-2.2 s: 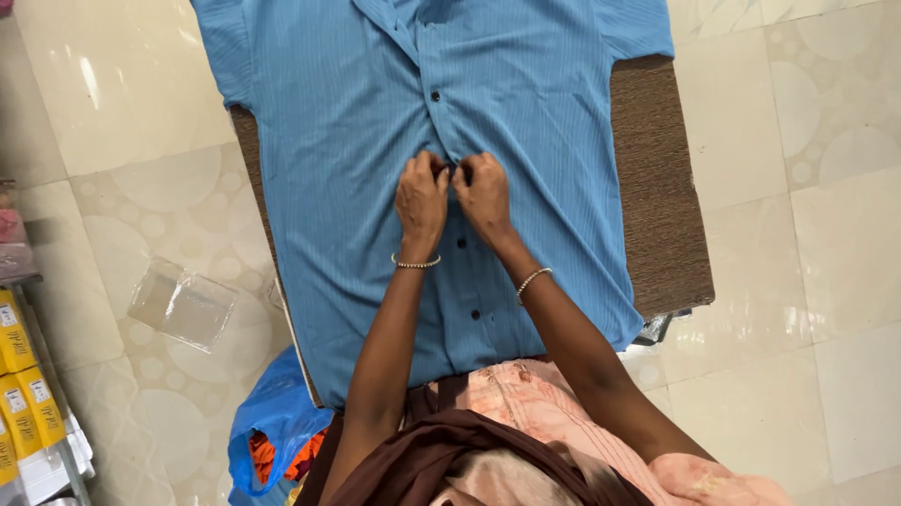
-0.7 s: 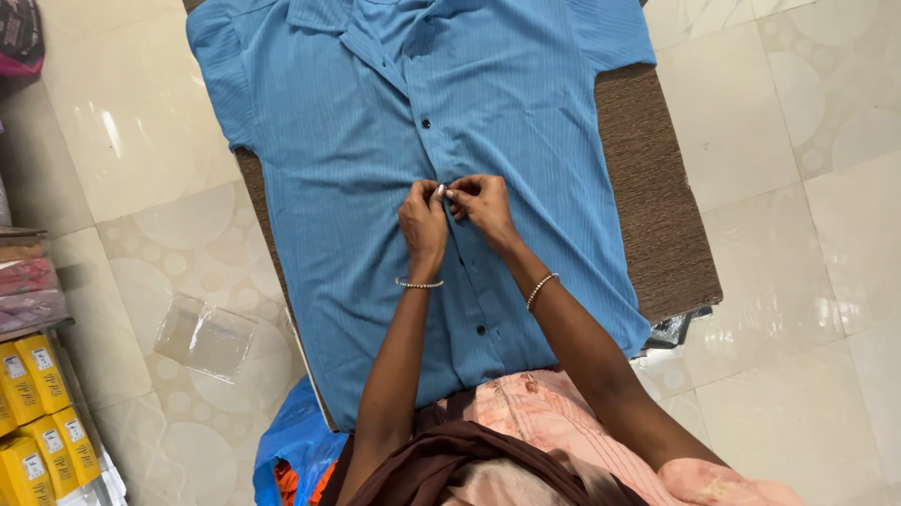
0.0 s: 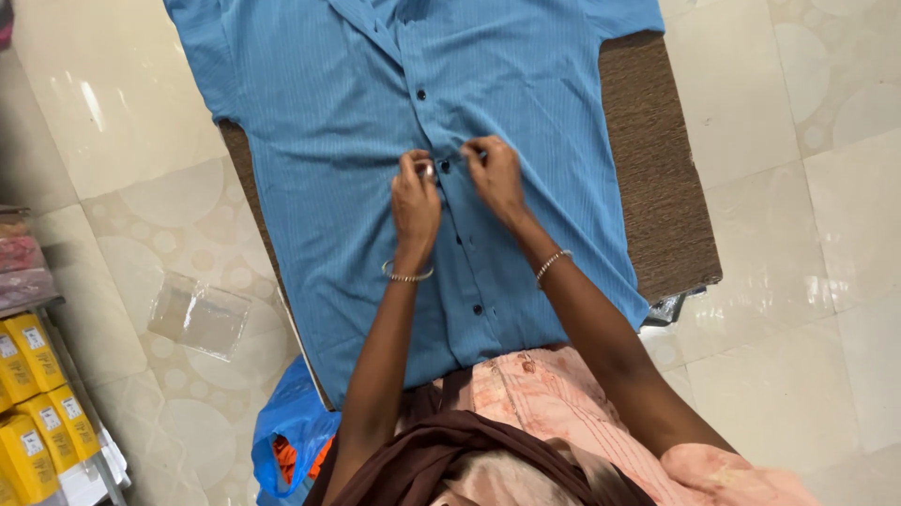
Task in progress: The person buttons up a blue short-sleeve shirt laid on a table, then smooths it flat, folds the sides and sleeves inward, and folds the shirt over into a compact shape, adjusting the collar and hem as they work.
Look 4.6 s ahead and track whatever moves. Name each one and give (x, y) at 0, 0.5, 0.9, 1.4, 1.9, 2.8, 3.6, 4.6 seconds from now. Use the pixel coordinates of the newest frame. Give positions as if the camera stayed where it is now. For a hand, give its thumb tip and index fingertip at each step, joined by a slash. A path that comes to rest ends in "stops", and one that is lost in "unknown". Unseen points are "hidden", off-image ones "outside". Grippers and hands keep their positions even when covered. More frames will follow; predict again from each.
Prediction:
blue short-sleeve shirt: (439, 159) (431, 173) (416, 172) (411, 169) stops
left hand: (426, 171)/(416, 157) (395, 243)/(333, 222) (412, 256)/(393, 234) (429, 244)/(418, 242) (422, 240)/(417, 241) (423, 237)/(420, 235) stops
right hand: (464, 151)/(465, 146) (485, 193)/(522, 143) (465, 220)/(472, 199) (437, 251)/(444, 238) (443, 231)/(442, 231) (441, 232)/(437, 225) (438, 236)/(438, 232) (435, 228)/(438, 231)

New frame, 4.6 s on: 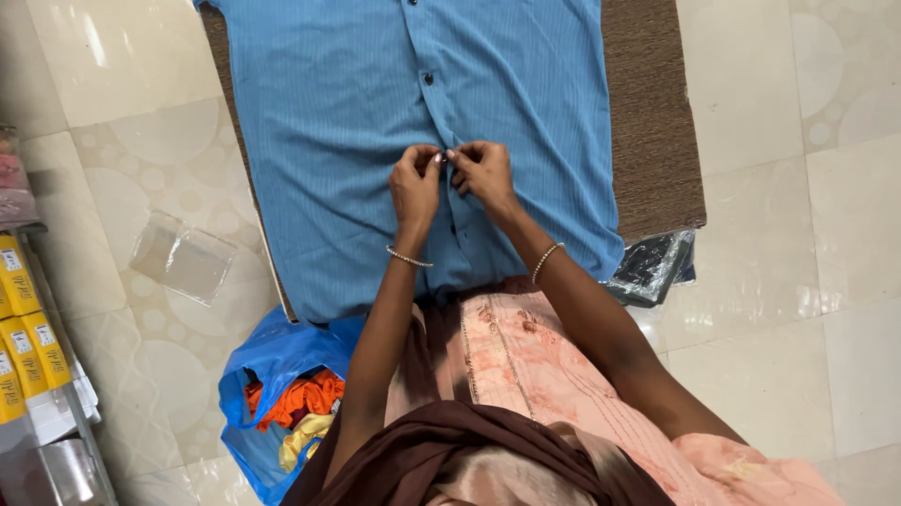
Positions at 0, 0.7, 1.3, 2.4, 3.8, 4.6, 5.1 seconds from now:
blue short-sleeve shirt: (427, 77) (427, 82) (431, 79) (425, 71) (414, 103) (413, 97) (413, 89)
left hand: (436, 153)/(434, 152) (438, 157)/(436, 154) (446, 156)/(437, 153) (393, 166)/(364, 139) (440, 200)/(428, 201) (439, 201)/(436, 200) (440, 203)/(437, 202)
right hand: (448, 149)/(450, 156) (454, 158)/(453, 155) (450, 158)/(449, 156) (487, 142)/(504, 101) (462, 196)/(462, 197) (455, 197)/(453, 196) (457, 198)/(451, 201)

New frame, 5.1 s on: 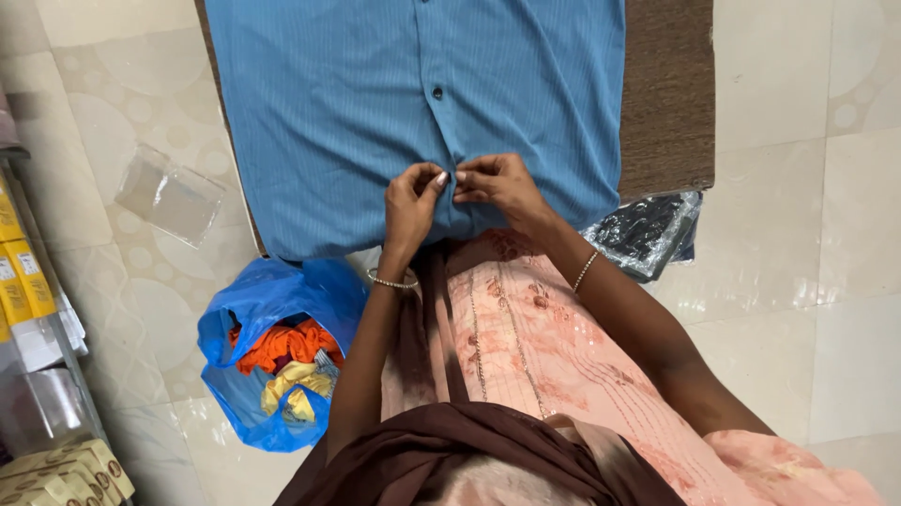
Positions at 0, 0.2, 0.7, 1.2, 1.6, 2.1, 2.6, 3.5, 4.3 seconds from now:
blue short-sleeve shirt: (422, 45) (428, 23) (432, 1) (430, 7) (432, 38) (427, 40) (441, 17) (452, 87) (442, 79)
left hand: (443, 173)/(440, 172) (446, 173)/(444, 172) (451, 170)/(446, 176) (450, 167)/(439, 165) (446, 166)/(430, 155) (342, 185)/(287, 164) (371, 210)/(326, 179) outside outside
right hand: (462, 169)/(455, 172) (459, 175)/(459, 173) (462, 174)/(455, 173) (462, 170)/(459, 170) (469, 166)/(462, 168) (530, 134)/(563, 84) (553, 169)/(578, 122) outside outside

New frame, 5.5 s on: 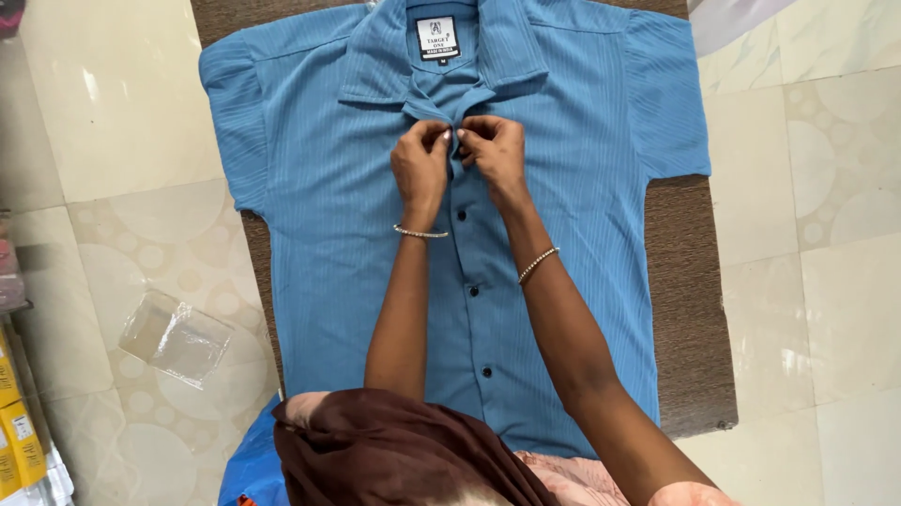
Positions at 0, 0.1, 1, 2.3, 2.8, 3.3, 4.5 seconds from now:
left hand: (446, 131)/(441, 127) (445, 132)/(442, 127) (444, 134)/(443, 132) (443, 136)/(442, 130) (449, 138)/(447, 135) (437, 136)/(412, 126) (300, 118)/(258, 88)
right hand: (459, 128)/(458, 125) (460, 129)/(458, 125) (458, 133)/(455, 130) (464, 131)/(459, 129) (458, 140)/(459, 135) (451, 136)/(450, 141) (605, 90)/(627, 60)

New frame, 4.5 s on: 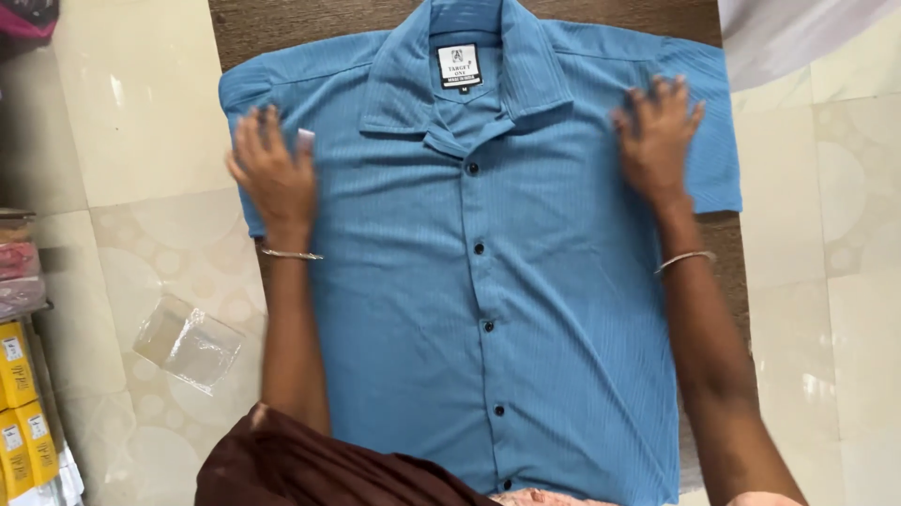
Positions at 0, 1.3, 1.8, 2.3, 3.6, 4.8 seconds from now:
blue short-sleeve shirt: (486, 288) (486, 268) (471, 249) (450, 223) (474, 226) (480, 232)
left hand: (308, 134)/(267, 105) (48, 92)/(48, 92) unknown

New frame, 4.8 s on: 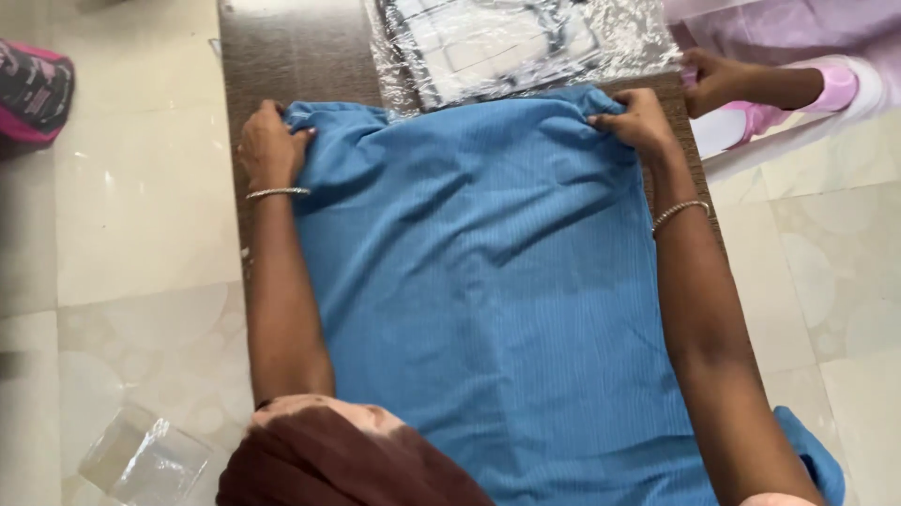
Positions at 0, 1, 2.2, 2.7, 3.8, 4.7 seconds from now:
blue short-sleeve shirt: (486, 358) (475, 329) (479, 318) (481, 356) (475, 367) (494, 371)
white checked shirt in clear plastic wrap: (507, 42) (533, 35) (540, 48) hidden hidden hidden
left hand: (313, 126)/(275, 106) (277, 111)/(251, 93) (339, 129)/(286, 81) (361, 291)/(344, 265) (446, 298)/(440, 252) (352, 313)/(348, 258)
right hand: (600, 110)/(618, 92) (550, 72)/(570, 38) (549, 110)/(554, 74) (605, 269)/(612, 244) (478, 192)/(478, 170) (554, 288)/(551, 248)

